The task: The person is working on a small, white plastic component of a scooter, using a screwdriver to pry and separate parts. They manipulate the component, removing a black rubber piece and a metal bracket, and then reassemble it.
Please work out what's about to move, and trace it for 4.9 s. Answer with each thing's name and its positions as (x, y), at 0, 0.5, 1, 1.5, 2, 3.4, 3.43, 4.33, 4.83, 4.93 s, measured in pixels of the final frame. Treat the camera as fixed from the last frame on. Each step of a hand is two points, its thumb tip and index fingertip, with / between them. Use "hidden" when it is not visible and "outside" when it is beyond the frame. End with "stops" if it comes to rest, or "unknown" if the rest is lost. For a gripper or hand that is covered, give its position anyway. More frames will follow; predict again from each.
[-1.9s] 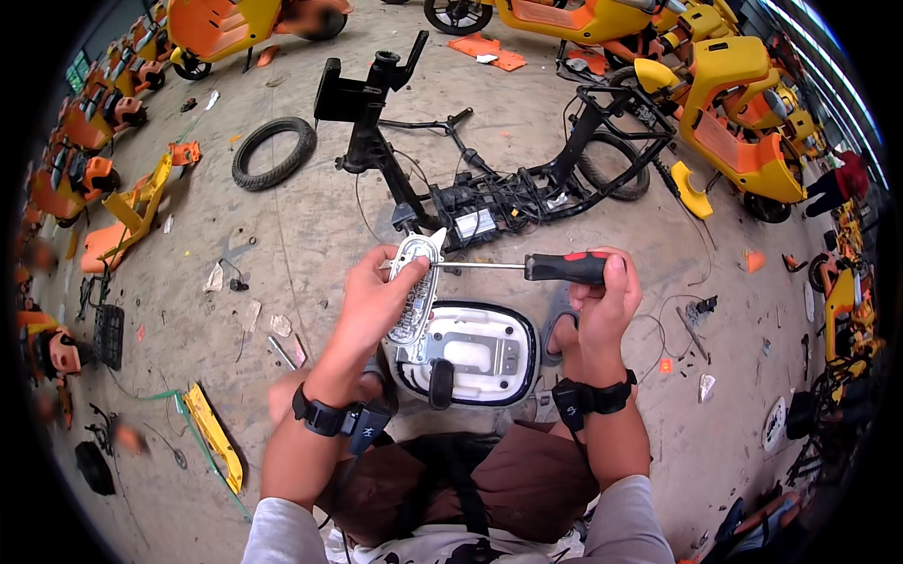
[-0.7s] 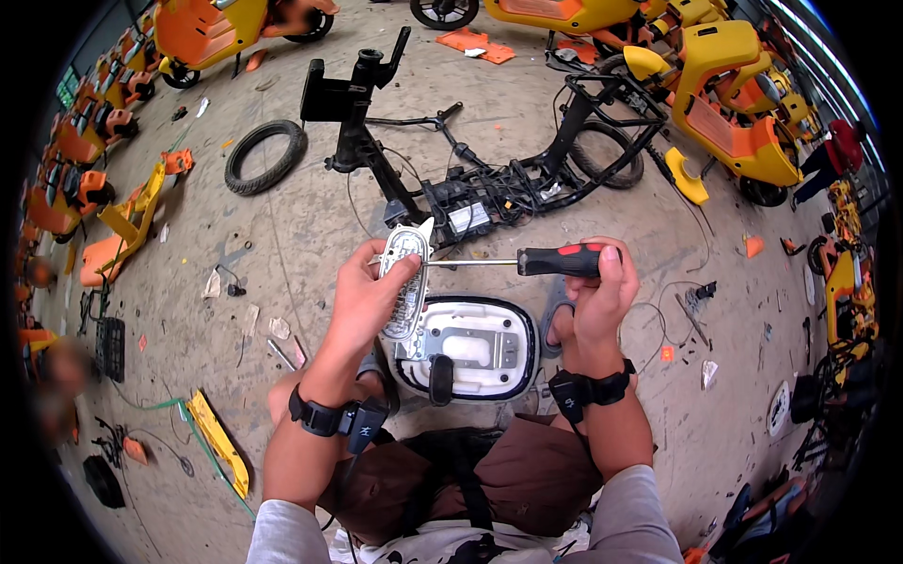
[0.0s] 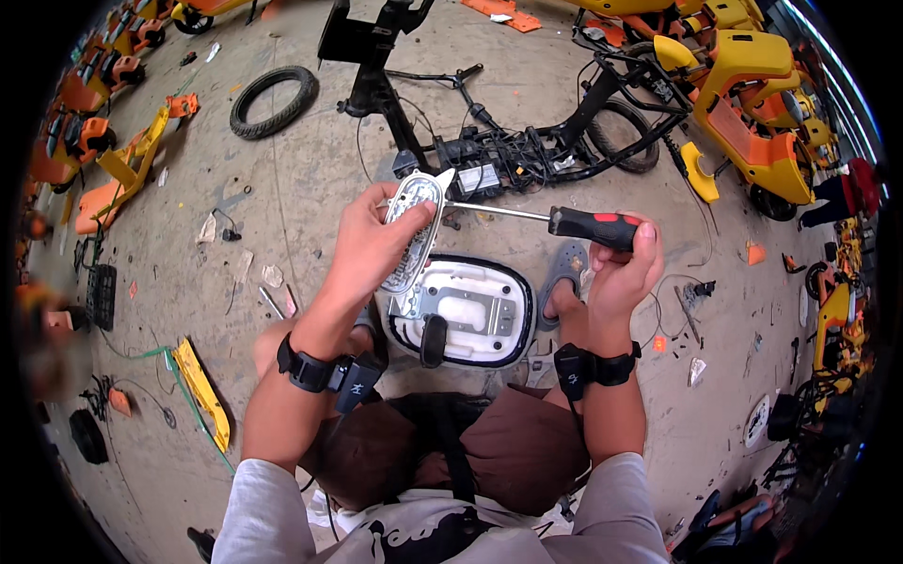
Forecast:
black and red screwdriver: (556, 220) (557, 226) (552, 230) (544, 229) (542, 217) (525, 213) (524, 213) (518, 213) stops
white oval lamp housing with reflector: (415, 234) (423, 235) (421, 231) (424, 225) (421, 224) (409, 215) (408, 215) (405, 212) stops
left hand: (426, 204)/(418, 200) (438, 208)/(428, 202) (432, 210)/(422, 203) (434, 222)/(418, 194) (430, 223)/(413, 191) (416, 219)/(400, 185) (416, 219)/(400, 186) (410, 219)/(396, 187) stops
right hand: (649, 224)/(622, 214) (659, 236)/(627, 217) (649, 244)/(625, 222) (626, 242)/(621, 221) (614, 229)/(639, 191) (588, 212)/(592, 196) (585, 213)/(591, 197) (571, 221)/(581, 204) stops

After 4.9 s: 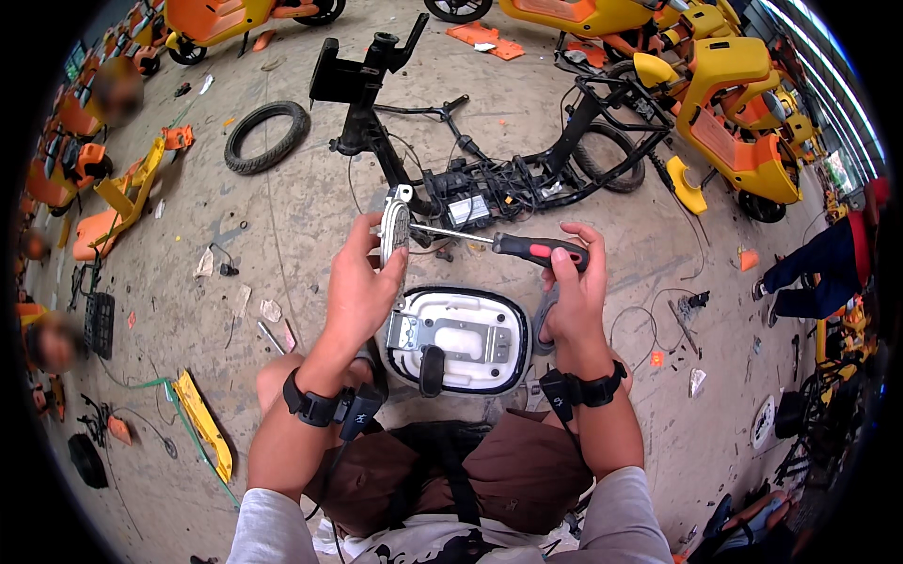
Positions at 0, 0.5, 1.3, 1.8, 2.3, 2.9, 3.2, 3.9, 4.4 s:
black and red screwdriver: (502, 244) (498, 243) (493, 244) (492, 243) (497, 248) (490, 248) (485, 249) (481, 251) (487, 247)
white oval lamp housing with reflector: (395, 244) (392, 243) (388, 242) (387, 236) (390, 241) (383, 234) (379, 234) (375, 230) (385, 228)
left hand: (399, 251)/(386, 221) (398, 252)/(386, 221) (393, 251)/(381, 219) (392, 250)/(379, 219) (397, 254)/(385, 222) (389, 250)/(376, 221) (381, 249)/(370, 218) stops
right hand: (556, 247)/(562, 228) (554, 250)/(561, 226) (545, 251)/(554, 230) (539, 257)/(548, 235) (554, 254)/(558, 241) (535, 258)/(541, 246) (525, 273)/(539, 244) (520, 267)/(526, 254) (530, 260)/(541, 244)

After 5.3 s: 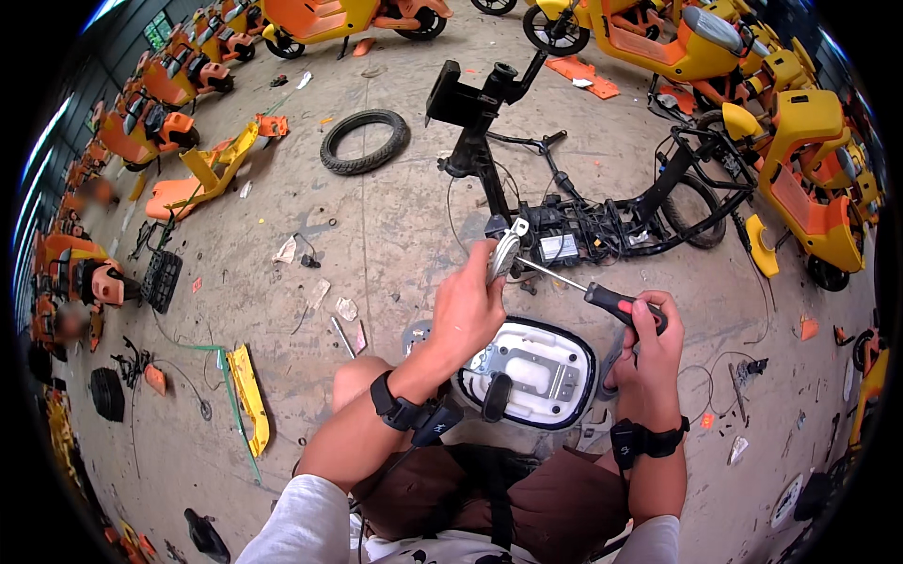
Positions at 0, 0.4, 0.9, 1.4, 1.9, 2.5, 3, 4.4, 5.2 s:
white oval lamp housing with reflector: (505, 257) (503, 263) (506, 261) (503, 262) (504, 261) (500, 256) (492, 254) (490, 268) (475, 272)
left hand: (497, 281)/(492, 249) (500, 286)/(492, 250) (504, 285)/(496, 253) (501, 285)/(495, 252) (502, 281)/(494, 248) (496, 282)/(489, 245) (494, 275)/(487, 241) (494, 277)/(478, 243) (482, 273)/(472, 249)
right hand: (627, 312)/(634, 303) (622, 311)/(629, 303) (627, 311)/(634, 299) (620, 315)/(629, 301) (623, 309)/(626, 305) (628, 302)/(620, 302) (629, 295)/(615, 305) (624, 298)/(613, 300) (608, 312)/(610, 304)

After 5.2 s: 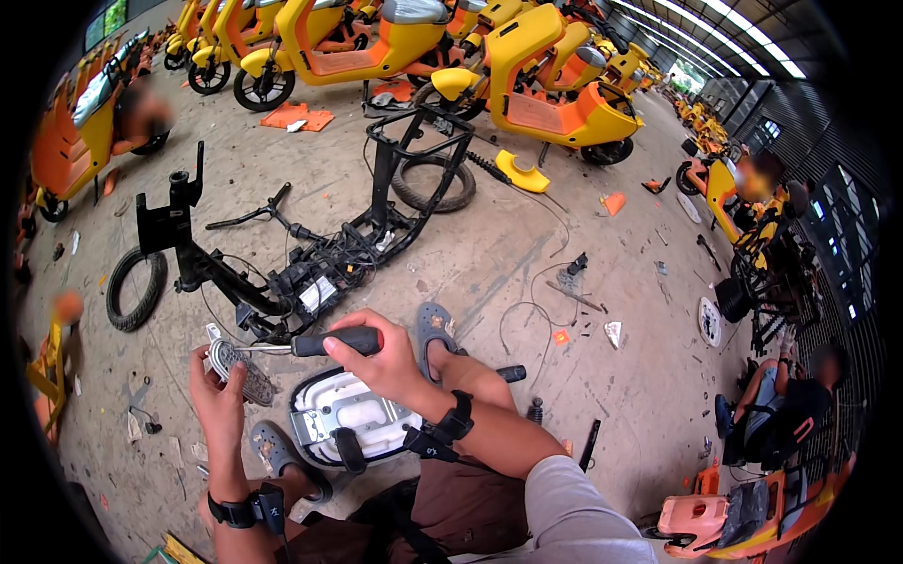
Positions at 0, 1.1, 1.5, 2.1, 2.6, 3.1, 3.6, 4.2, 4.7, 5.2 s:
black and red screwdriver: (302, 345) (295, 350) (290, 343) (313, 362) (356, 377) (370, 386) (363, 387) (357, 388) (365, 376) (361, 390)
white oval lamp housing with reflector: (234, 368) (225, 369) (216, 354) (238, 361) (256, 362) (255, 369) (253, 364) (233, 357) (219, 366) (226, 366)
left hand: (238, 366)/(222, 350) (230, 364)/(218, 349) (217, 350)/(208, 342) (240, 357)/(233, 353) (259, 361)/(243, 362) (256, 375)/(237, 348) (256, 373)/(237, 346) (234, 365)/(217, 342) (204, 362)/(194, 338) (218, 371)/(209, 350)
right hand: (330, 343)/(337, 333) (323, 338)/(323, 345) (312, 345)/(313, 333) (337, 355)/(338, 366) (367, 375)/(370, 363) (381, 390)/(378, 378) (376, 396)/(370, 378) (381, 390)/(371, 372) (405, 374)/(395, 351) (400, 391)/(386, 367)

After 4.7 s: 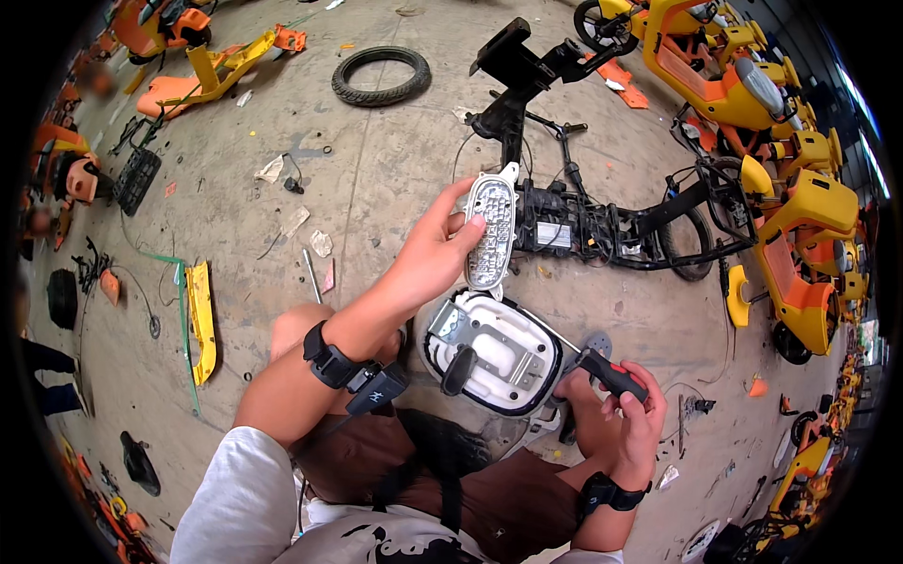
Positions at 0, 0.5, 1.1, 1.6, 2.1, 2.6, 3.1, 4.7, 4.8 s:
black and red screwdriver: (586, 358) (562, 360) (519, 369) (545, 372) (444, 384) (599, 322) (564, 326) (581, 291) (576, 292)
white oval lamp housing with reflector: (490, 231) (490, 236) (447, 257) (460, 256) (527, 292) (532, 282) (536, 270) (501, 240) (500, 240)
dark oval lamp cover: (459, 369) (459, 369) (459, 369) (459, 369) (460, 363) (587, 301) (568, 278) (518, 229) (517, 229)
left hand: (484, 216)/(482, 183) (484, 234)/(481, 205) (444, 260)/(440, 223) (458, 256)/(458, 231) (519, 307)/(525, 267) (531, 274)/(534, 259) (545, 296)/(539, 264) (502, 218)/(503, 194) (502, 221)/(504, 196)
right hand: (624, 392)/(622, 363) (591, 391)/(597, 364) (538, 374)/(535, 372) (575, 355)/(566, 361) (441, 369)/(469, 363) (565, 312)/(593, 282) (527, 321)/(579, 268) (566, 284)/(581, 272) (562, 287)/(579, 275)

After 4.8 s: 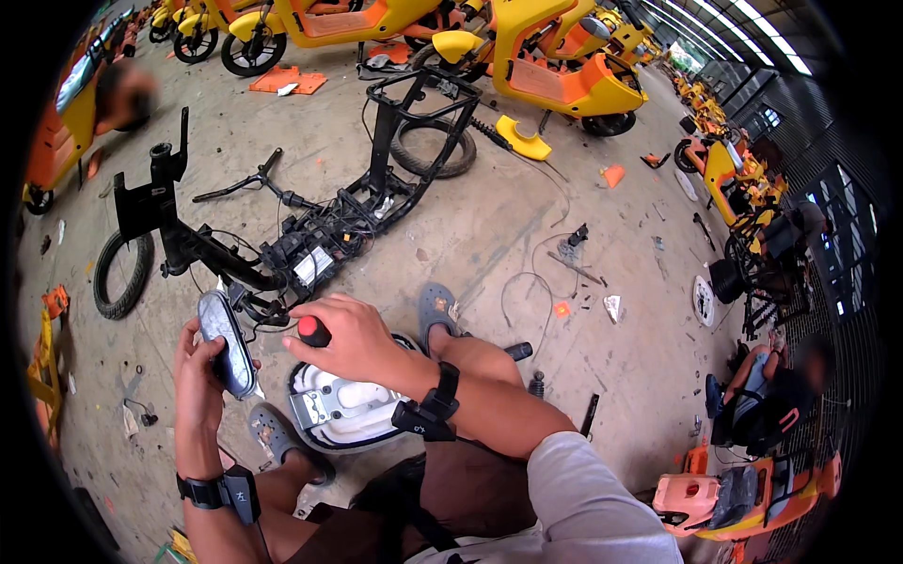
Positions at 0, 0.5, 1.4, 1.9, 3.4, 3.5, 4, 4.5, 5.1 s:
black and red screwdriver: (309, 333) (339, 355) (377, 367) (381, 369) (363, 337) (365, 329) (384, 291) (350, 326) (353, 318)
white oval lamp housing with reflector: (236, 351) (260, 390) (265, 392) (258, 383) (232, 384) (232, 386) (285, 336) stops
dark oval lamp cover: (224, 343) (219, 354) (214, 367) (209, 362) (203, 353) (202, 353) (237, 372) stops
left hand: (217, 343)/(212, 316) (231, 333)/(218, 305) (228, 339)/(225, 310) (237, 351)/(212, 310) (216, 334)/(225, 314) (217, 335)/(224, 313) (255, 374)/(253, 338) (253, 379)/(256, 345) (246, 380)/(253, 346)
right hand: (291, 344)/(301, 316) (331, 367)/(344, 351) (379, 377)/(384, 367) (382, 378)/(386, 369) (392, 306)/(386, 299) (402, 294)/(390, 290) (448, 265)/(421, 260) (395, 343)/(399, 300) (410, 314)/(401, 290)

